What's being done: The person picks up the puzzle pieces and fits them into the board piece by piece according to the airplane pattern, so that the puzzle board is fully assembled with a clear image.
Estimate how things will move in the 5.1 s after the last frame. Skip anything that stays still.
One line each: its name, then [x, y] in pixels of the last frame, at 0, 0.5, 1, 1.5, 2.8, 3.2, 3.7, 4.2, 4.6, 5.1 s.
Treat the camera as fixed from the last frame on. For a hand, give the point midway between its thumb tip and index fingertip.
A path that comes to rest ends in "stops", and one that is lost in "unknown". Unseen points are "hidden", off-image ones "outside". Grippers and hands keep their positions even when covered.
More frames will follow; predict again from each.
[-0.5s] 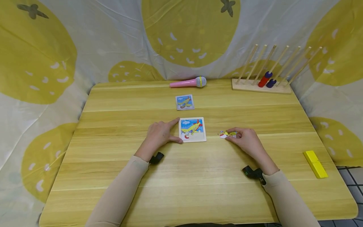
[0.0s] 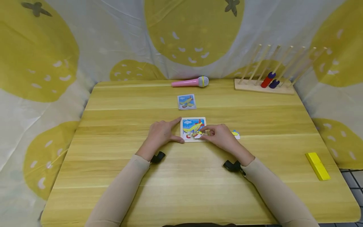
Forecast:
puzzle piece with airplane nose: [197, 134] [193, 133] [192, 133] stops
puzzle piece with yellow wing: [235, 134] [235, 134] [235, 134] [235, 134] [235, 134] [235, 134] [236, 134] [235, 135] [225, 134] [200, 135]
right hand: [196, 135] [192, 136] [191, 137] [191, 137] [236, 130] [235, 134] [235, 135] [234, 136] [223, 136] [200, 137]

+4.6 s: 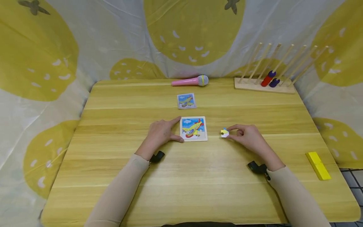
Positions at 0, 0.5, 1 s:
puzzle piece with yellow wing: [225, 133] [200, 134] [199, 133]
right hand: [223, 135] [200, 136] [197, 136]

